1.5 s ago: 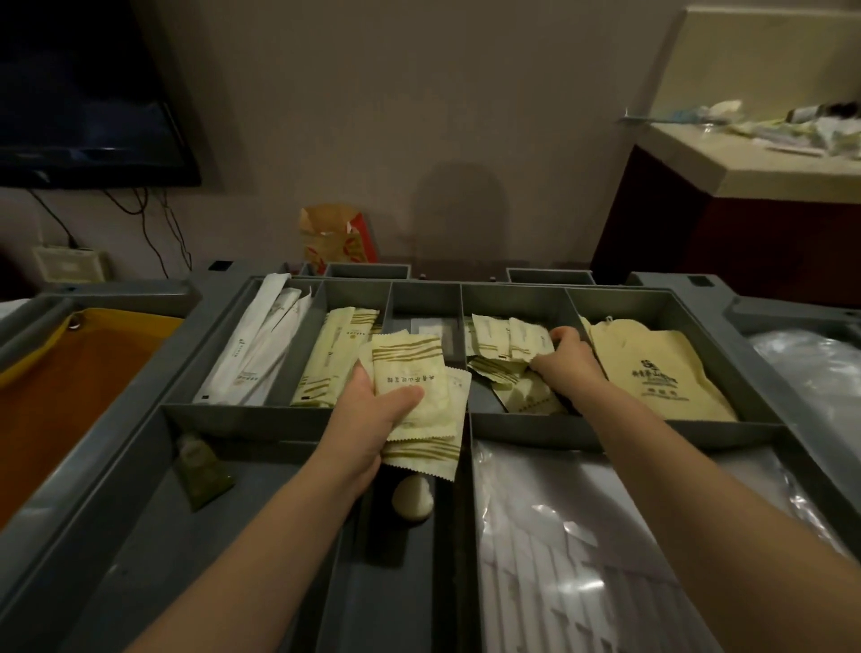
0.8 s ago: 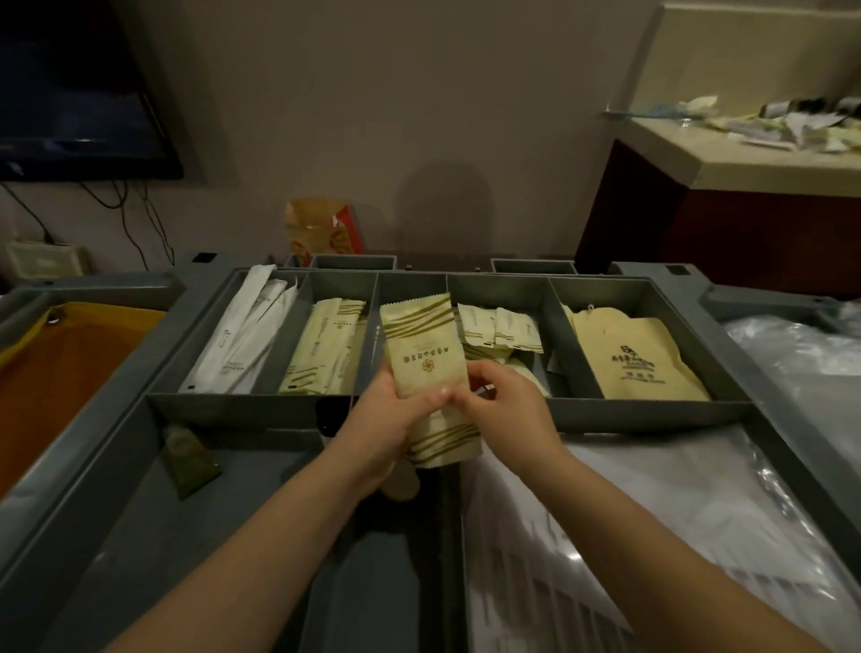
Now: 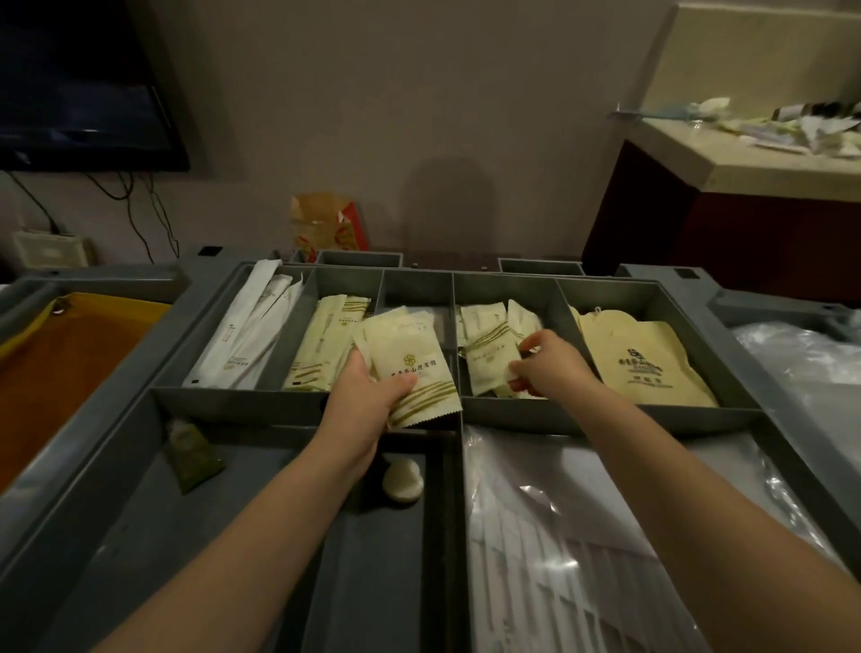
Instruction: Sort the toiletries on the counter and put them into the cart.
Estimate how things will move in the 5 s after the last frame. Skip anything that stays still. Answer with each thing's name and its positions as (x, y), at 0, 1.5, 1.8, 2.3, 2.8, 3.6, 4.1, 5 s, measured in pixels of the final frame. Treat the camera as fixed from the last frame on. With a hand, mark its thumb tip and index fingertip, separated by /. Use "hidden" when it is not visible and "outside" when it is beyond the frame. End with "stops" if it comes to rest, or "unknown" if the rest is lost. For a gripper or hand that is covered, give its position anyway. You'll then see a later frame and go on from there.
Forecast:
striped cream sachet: (492, 357) (481, 376) (481, 376) (481, 376) (481, 376) hidden hidden hidden
striped cream sachet: (409, 366) (408, 367) (419, 367) (492, 319) (500, 328) (500, 328) hidden hidden
left hand: (415, 377)/(402, 340) (421, 377)/(396, 334) (422, 372)/(410, 339) (407, 362)/(412, 338) (396, 356)/(414, 340) (615, 503)/(651, 499) unknown
right hand: (510, 361)/(519, 345) (554, 369)/(553, 359) (487, 351)/(482, 350) (505, 330)/(518, 309) (516, 316)/(524, 296) outside unknown

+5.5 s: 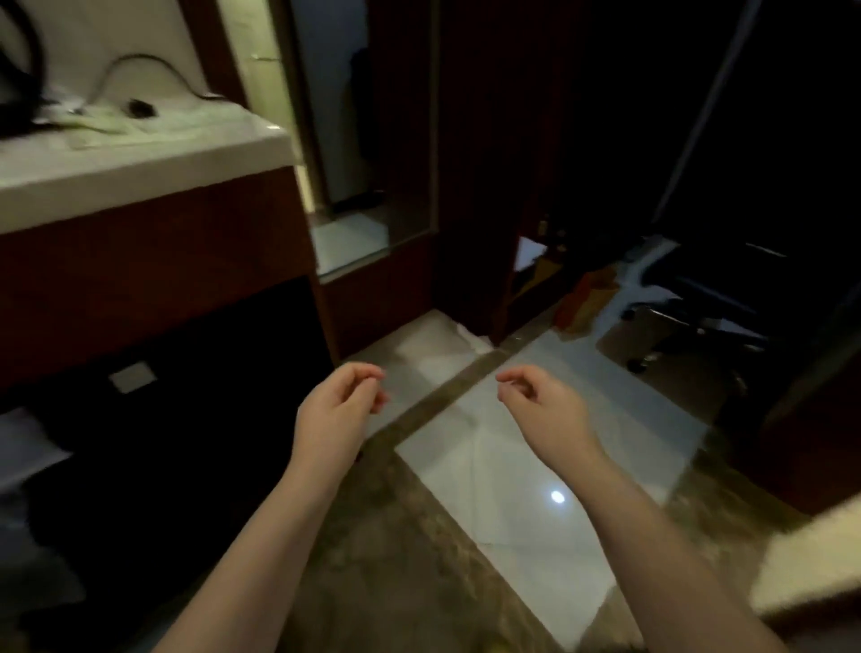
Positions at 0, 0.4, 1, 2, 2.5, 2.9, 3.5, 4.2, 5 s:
long cream toiletry packets: hidden (151, 114) (151, 114) (127, 116) (84, 109) outside (26, 61) (12, 59) outside
small dark bottle: hidden (133, 105) (133, 105) (133, 105) (129, 106) (125, 64) (54, 69) (55, 82) (31, 73)
striped cream sachet: hidden hidden (154, 92) (154, 92) (154, 92) (154, 92) hidden hidden (120, 92)
left hand: (371, 373)/(389, 372) (135, 362)/(152, 348) outside (146, 134)/(146, 123) (108, 144)/(93, 135) (33, 105)/(21, 86) (31, 43)/(62, 58) (74, 74)/(37, 46) (56, 74)/(21, 43)
right hand: (500, 379)/(493, 375) (214, 249)/(201, 249) (3, 82)/outside (140, 138)/(140, 124) (108, 104)/(129, 94) (107, 61)/(111, 52) (30, 41)/(31, 38) (22, 33)/(26, 51) (93, 84)/(98, 87)

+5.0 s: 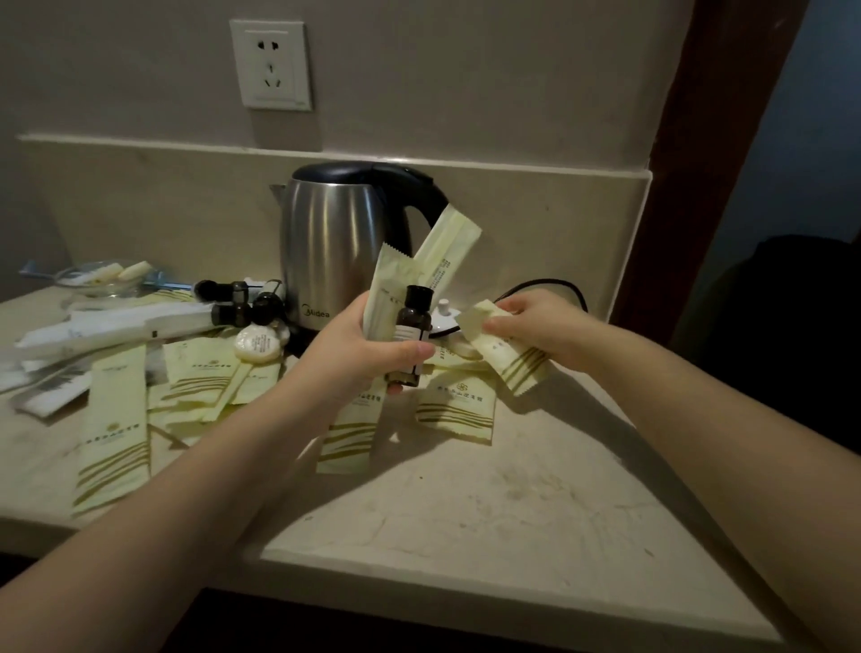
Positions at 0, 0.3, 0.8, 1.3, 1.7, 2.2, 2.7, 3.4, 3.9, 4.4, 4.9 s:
long cream toiletry packets: (381, 337) (338, 348) (223, 399) outside hidden hidden hidden hidden hidden hidden hidden
small dark bottle: (410, 335) (372, 342) (333, 364) (245, 458) (98, 582) hidden hidden hidden hidden hidden hidden
striped cream sachet: (506, 346) (479, 374) (499, 381) (477, 465) (339, 548) hidden hidden hidden hidden hidden hidden
striped cream sachet: (455, 355) (424, 353) (451, 327) (430, 400) (297, 401) hidden hidden hidden hidden hidden hidden
striped cream sachet: (457, 403) (457, 403) (457, 403) (431, 468) (201, 553) hidden hidden hidden hidden hidden hidden
left hand: (438, 347)/(422, 300) (401, 351)/(380, 305) (359, 374)/(338, 318) (254, 484)/(242, 382) (79, 635)/(97, 486) unknown
right hand: (480, 325)/(484, 319) (418, 340)/(447, 321) (443, 344)/(470, 332) (411, 416)/(481, 408) (304, 417)/(344, 394) unknown

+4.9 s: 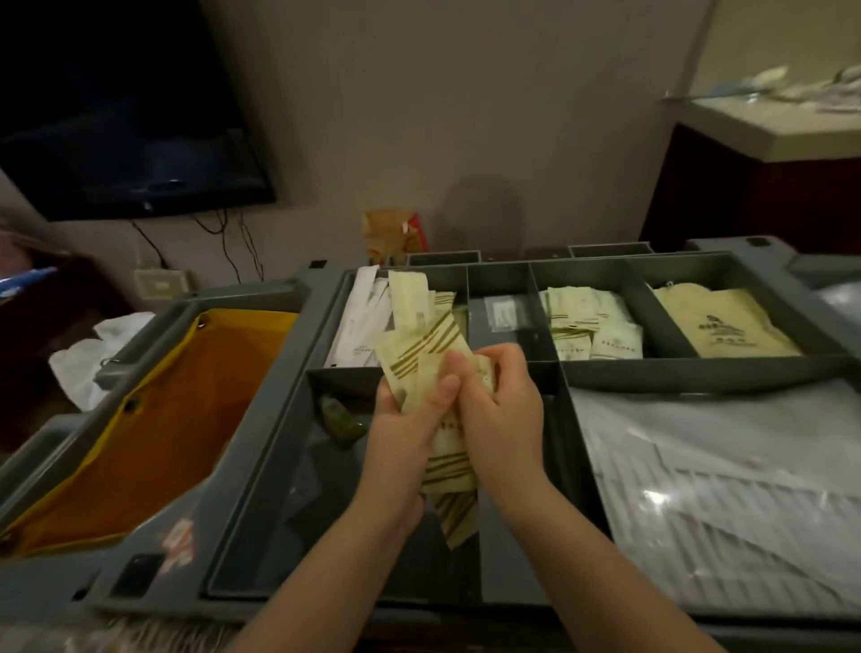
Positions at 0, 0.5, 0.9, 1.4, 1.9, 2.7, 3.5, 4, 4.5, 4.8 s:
long cream toiletry packets: (410, 310) (397, 269) (392, 272) (398, 256) (406, 269) (409, 270) (411, 277) (440, 288) (404, 318) (400, 318)
striped cream sachet: (448, 424) (440, 382) (434, 385) (486, 369) (606, 332) (584, 336) (584, 336) (584, 336) hidden hidden
striped cream sachet: (420, 350) (409, 304) (399, 307) (407, 297) (424, 322) (429, 326) (430, 329) (450, 346) (588, 296) (567, 307)
striped cream sachet: hidden hidden hidden (430, 371) (439, 385) (442, 386) (447, 387) (447, 407) (442, 357) (441, 357)
round white wrapped soap: hidden hidden hidden hidden hidden (518, 399) (517, 429) stops
left hand: (458, 380)/(430, 354) (432, 331)/(421, 313) (406, 325)/(411, 315) (422, 321)/(413, 304) (429, 338)/(422, 316) (436, 340)/(421, 313) (438, 344)/(426, 318) (451, 352)/(448, 326) (434, 341)/(421, 320) (437, 345)/(422, 318)
right hand: (452, 350)/(463, 356) (453, 337)/(449, 342) (447, 344)/(438, 361) (497, 345)/(488, 360) (607, 284)/(638, 284) (513, 391)/(499, 376) (514, 369)/(522, 378) (470, 352)/(476, 338) (603, 289)/(620, 294) (493, 305)/(514, 288)

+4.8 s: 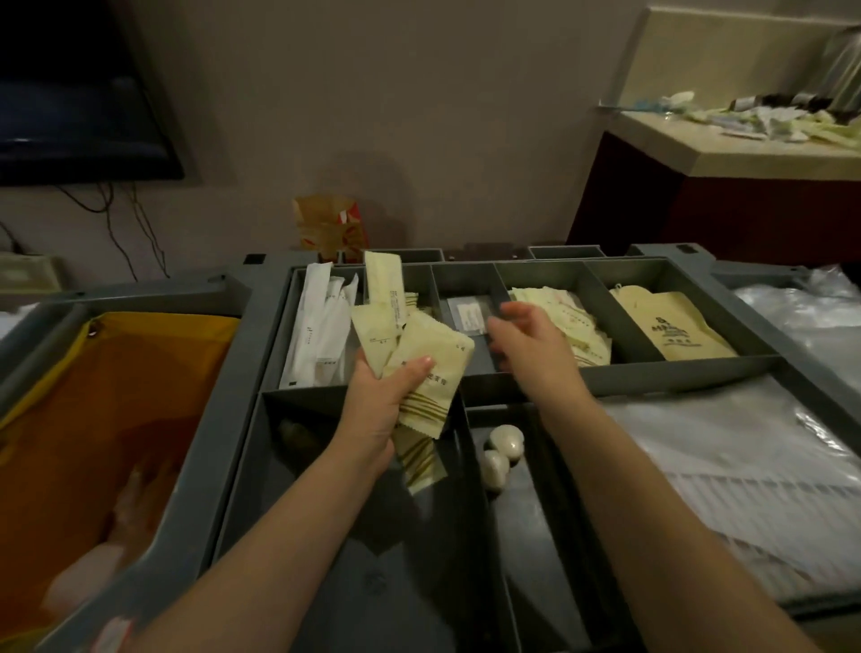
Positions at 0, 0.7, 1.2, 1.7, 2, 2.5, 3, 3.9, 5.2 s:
long cream toiletry packets: (381, 330) (371, 341) (382, 347) (417, 352) (353, 381) (348, 385) (350, 367) (369, 346) (402, 334)
small dark bottle: hidden (400, 345) (408, 365) (438, 386) (433, 429) (444, 428) hidden hidden (444, 424)
striped cream sachet: (428, 373) (440, 380) (563, 312) (576, 322) stops
left hand: (428, 361)/(403, 329) (417, 355)/(401, 331) (418, 354)/(402, 329) (429, 355)/(428, 335) (356, 361)/(362, 343) (349, 359)/(351, 343) (358, 360)/(361, 345) (354, 359)/(372, 354) (338, 355)/(354, 355)
right hand: (488, 316)/(503, 296) (455, 365)/(459, 336) (553, 294)/(591, 275) (432, 344)/(429, 335) (432, 396)/(430, 373) (438, 418)/(438, 392) (340, 434)/(361, 407) (358, 366)/(357, 377) (451, 295)/(448, 280)

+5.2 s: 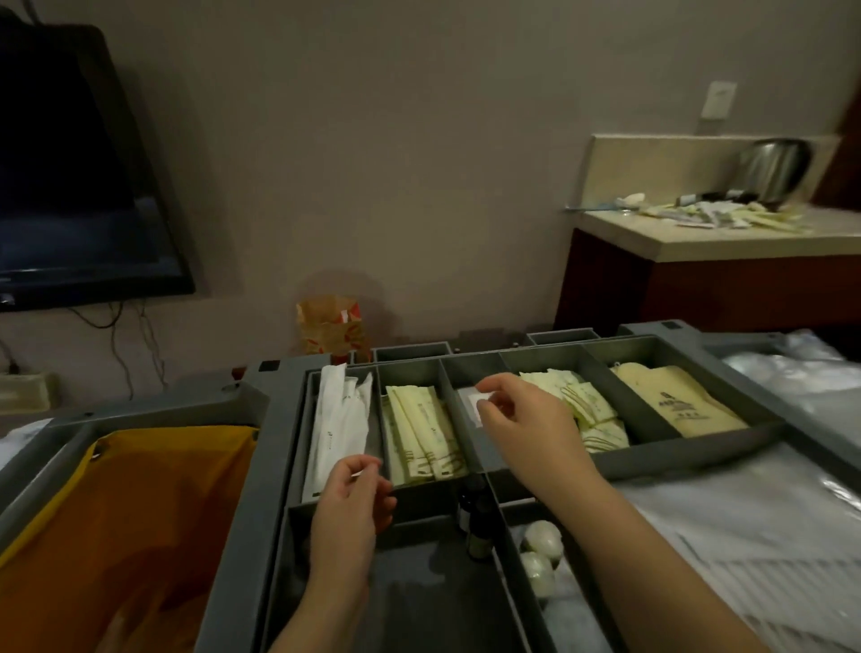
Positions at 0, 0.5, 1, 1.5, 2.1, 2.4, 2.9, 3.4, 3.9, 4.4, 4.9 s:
left hand: (370, 460)/(386, 458) outside outside outside outside outside outside outside (787, 211)/(757, 198) (774, 220)/(743, 207) (779, 201)/(748, 189)
right hand: (479, 391)/(473, 376) outside unknown

